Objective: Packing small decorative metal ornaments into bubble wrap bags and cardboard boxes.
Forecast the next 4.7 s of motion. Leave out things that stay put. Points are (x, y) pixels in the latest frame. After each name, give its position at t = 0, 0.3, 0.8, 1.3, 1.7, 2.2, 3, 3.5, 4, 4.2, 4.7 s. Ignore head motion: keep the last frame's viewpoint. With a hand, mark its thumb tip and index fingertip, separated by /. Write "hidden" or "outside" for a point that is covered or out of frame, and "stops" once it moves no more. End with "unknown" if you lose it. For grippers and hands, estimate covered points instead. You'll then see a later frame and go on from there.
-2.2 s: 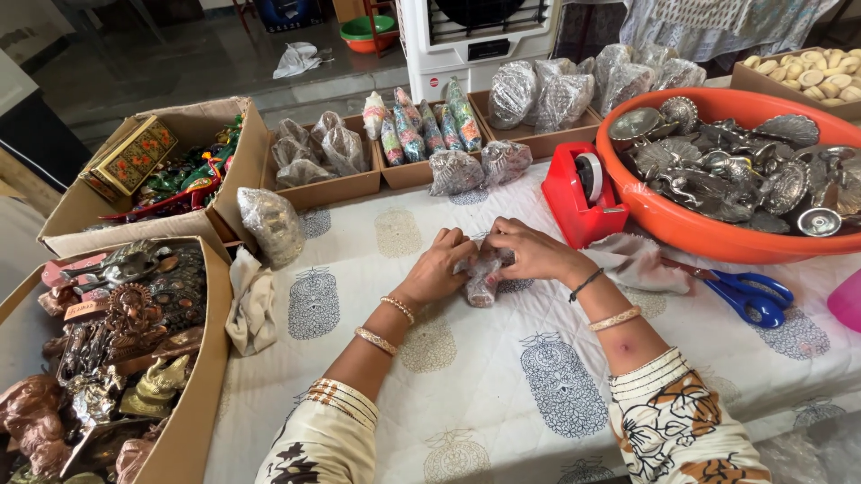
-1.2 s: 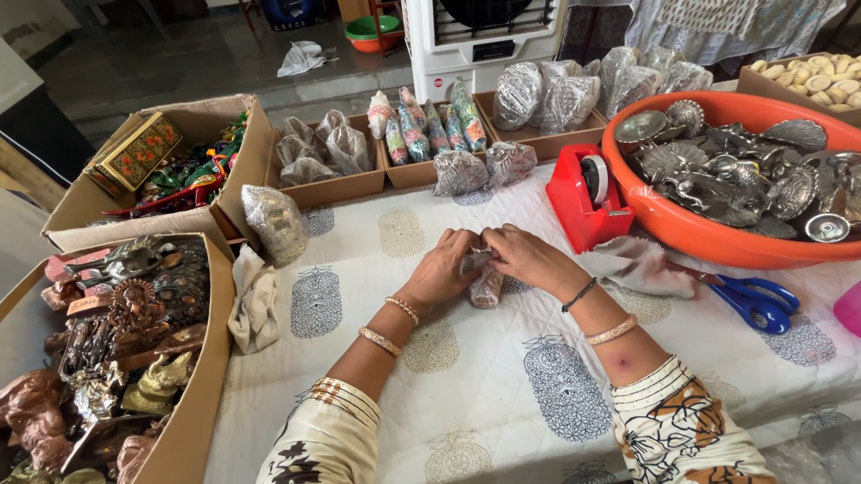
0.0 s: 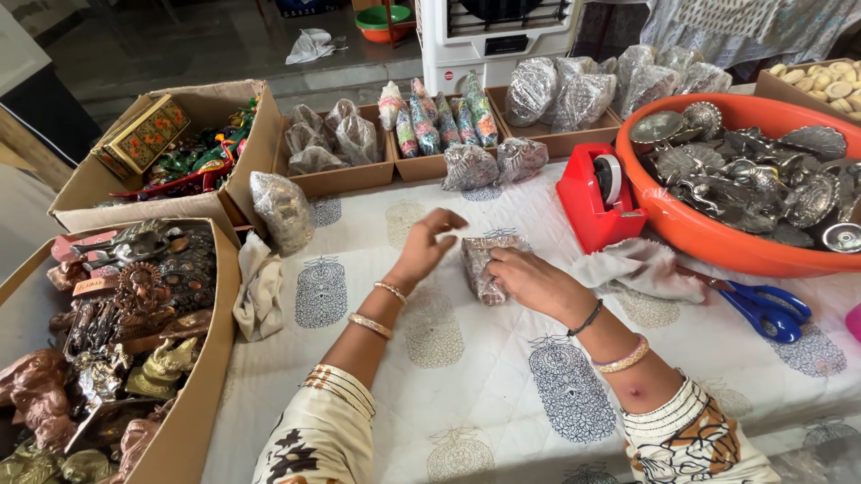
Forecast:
left hand: (456, 239)/(465, 225) (459, 251)/(472, 235) (455, 241)/(463, 229) (482, 270)/(486, 237) (486, 271)/(487, 251) (478, 279)/(495, 263) (482, 283)/(497, 269) (485, 283)/(496, 272) (482, 285)/(493, 274) stops
right hand: (508, 281)/(493, 272) (499, 286)/(491, 278) (497, 288)/(490, 281) (499, 259)/(497, 249) (500, 267)/(498, 251) (560, 207)/(559, 203) (624, 195)/(634, 201) (614, 193)/(626, 197) (635, 197)/(645, 201) (630, 202)/(640, 205) (634, 204)/(641, 196)

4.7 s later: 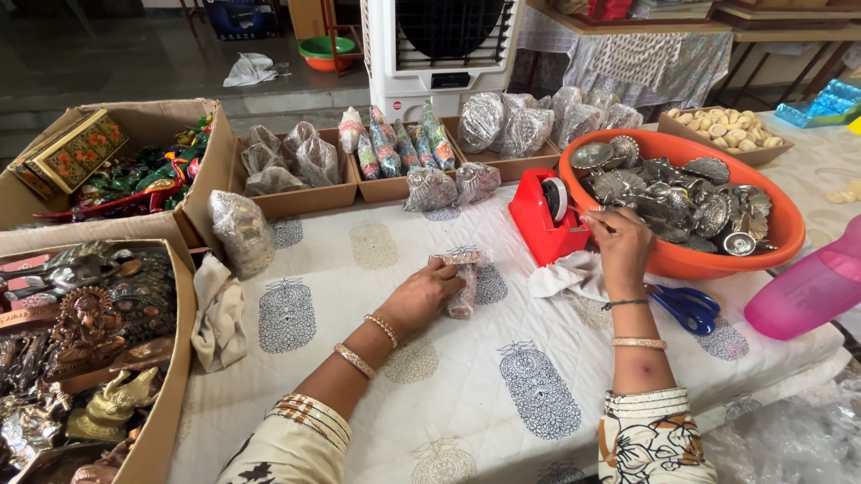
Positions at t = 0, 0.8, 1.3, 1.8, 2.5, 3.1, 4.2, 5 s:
white cloth rag: (566, 278) (554, 281) (495, 283) (541, 254) (416, 237) (433, 237) stops
right hand: (585, 218)/(590, 211) (568, 268)/(566, 264) (488, 263)/(491, 258) (578, 224)/(577, 227) (445, 221)/(443, 223) (483, 245)/(485, 243) (488, 314)/(476, 287) (500, 291)/(491, 276)

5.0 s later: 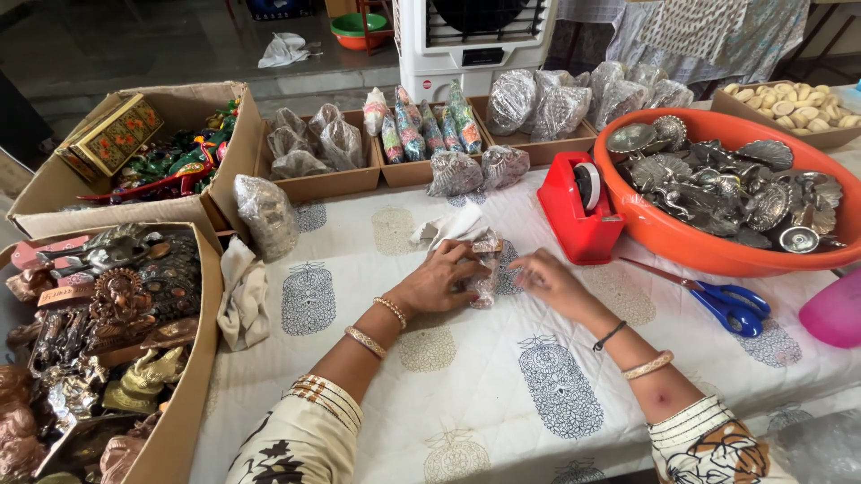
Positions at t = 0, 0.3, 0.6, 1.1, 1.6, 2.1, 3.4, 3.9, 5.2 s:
white cloth rag: (452, 226) (452, 226) (452, 217) (657, 256) (655, 265) (640, 276) stops
left hand: (479, 302)/(488, 273) (477, 300)/(485, 272) (475, 301)/(479, 273) (474, 300)/(480, 272) (471, 291)/(480, 272) stops
right hand: (520, 284)/(511, 268) (516, 236)/(517, 223) (471, 207)/(478, 197) (713, 239)/(709, 238) (607, 279)/(611, 258) (564, 263)/(575, 259) (495, 266)/(496, 250) (610, 201)/(613, 198) (613, 211)/(620, 211)

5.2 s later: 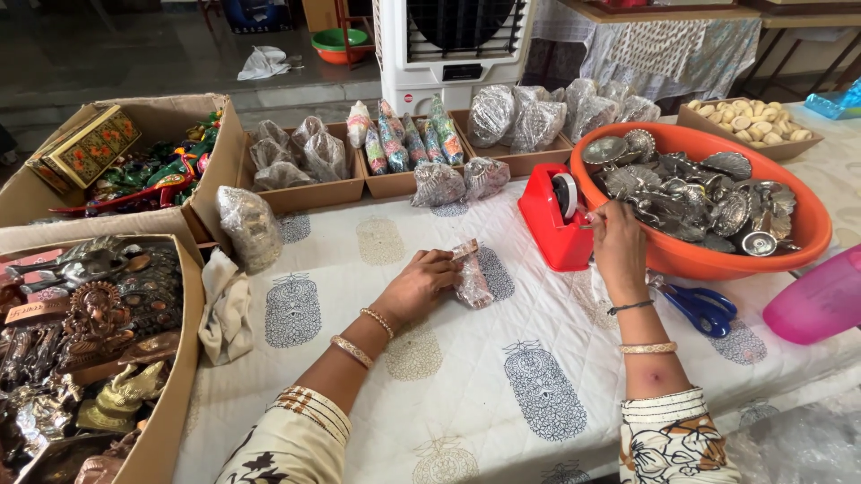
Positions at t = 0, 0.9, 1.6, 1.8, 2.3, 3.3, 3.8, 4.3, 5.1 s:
left hand: (453, 294)/(461, 280) (453, 295)/(459, 280) (456, 292)/(461, 280) (455, 294)/(464, 277) (455, 289)/(463, 279) (458, 284)/(458, 280) (459, 250)/(456, 226) (463, 259)/(468, 250) (468, 263)/(465, 251)
right hand: (591, 218)/(598, 218) (588, 238)/(593, 239) (499, 264)/(501, 262) (473, 273)/(471, 266) (463, 280)/(467, 264) (472, 262)/(485, 260) (470, 252)/(466, 238) (470, 257)/(460, 239) (475, 261)/(474, 257)

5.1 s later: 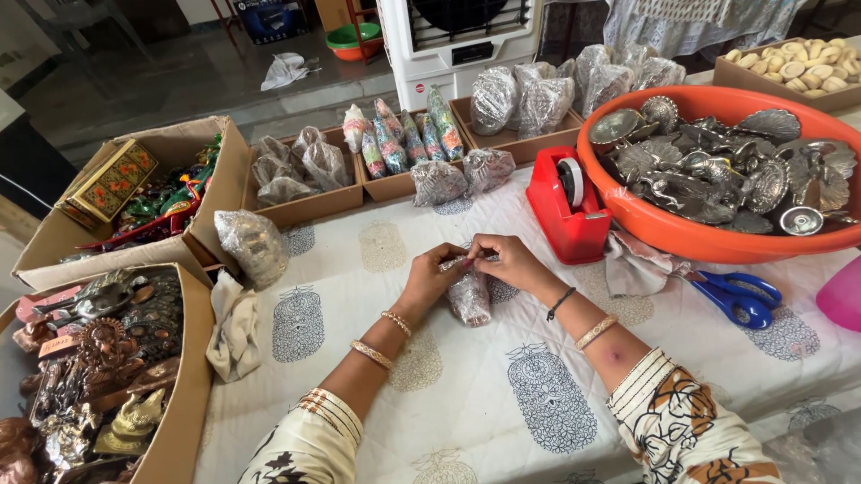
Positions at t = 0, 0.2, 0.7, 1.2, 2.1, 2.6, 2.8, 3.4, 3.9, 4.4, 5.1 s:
right hand: (475, 265)/(474, 260) (469, 264)/(474, 263) (475, 270)/(477, 248) (573, 186)/(583, 188) (591, 198)/(601, 202) (591, 201)/(599, 199) (589, 206)/(602, 196) (592, 225)/(595, 225) stops

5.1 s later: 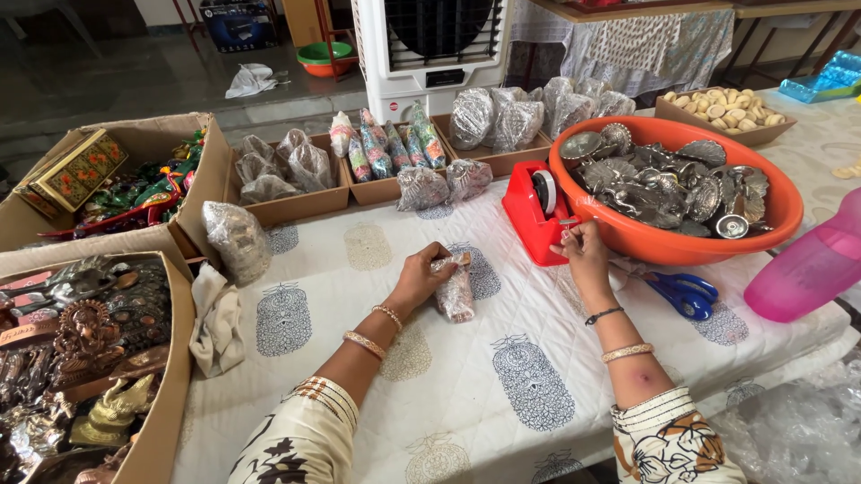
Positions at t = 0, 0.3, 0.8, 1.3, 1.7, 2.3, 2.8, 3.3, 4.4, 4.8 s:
bubble-wrapped copper ornament: (455, 288) (455, 286) (458, 288) (459, 291) (457, 290) (456, 288) (455, 289) (452, 287) (441, 265) (444, 259)
left hand: (455, 268)/(448, 258) (456, 266)/(450, 256) (458, 266)/(450, 255) (453, 271)/(454, 257) (456, 264)/(455, 258) (452, 264)/(453, 259) (447, 294)/(446, 261) (444, 287)/(447, 264) (423, 265)/(426, 252) (442, 287)/(431, 249)
right hand: (564, 233)/(568, 235) (553, 243)/(558, 242) (473, 258)/(477, 258) (463, 266)/(467, 252) (460, 265)/(467, 252) (471, 269)/(461, 246) (464, 274)/(462, 251) (468, 273)/(462, 247) (469, 257)/(462, 251) (474, 253)/(469, 246)

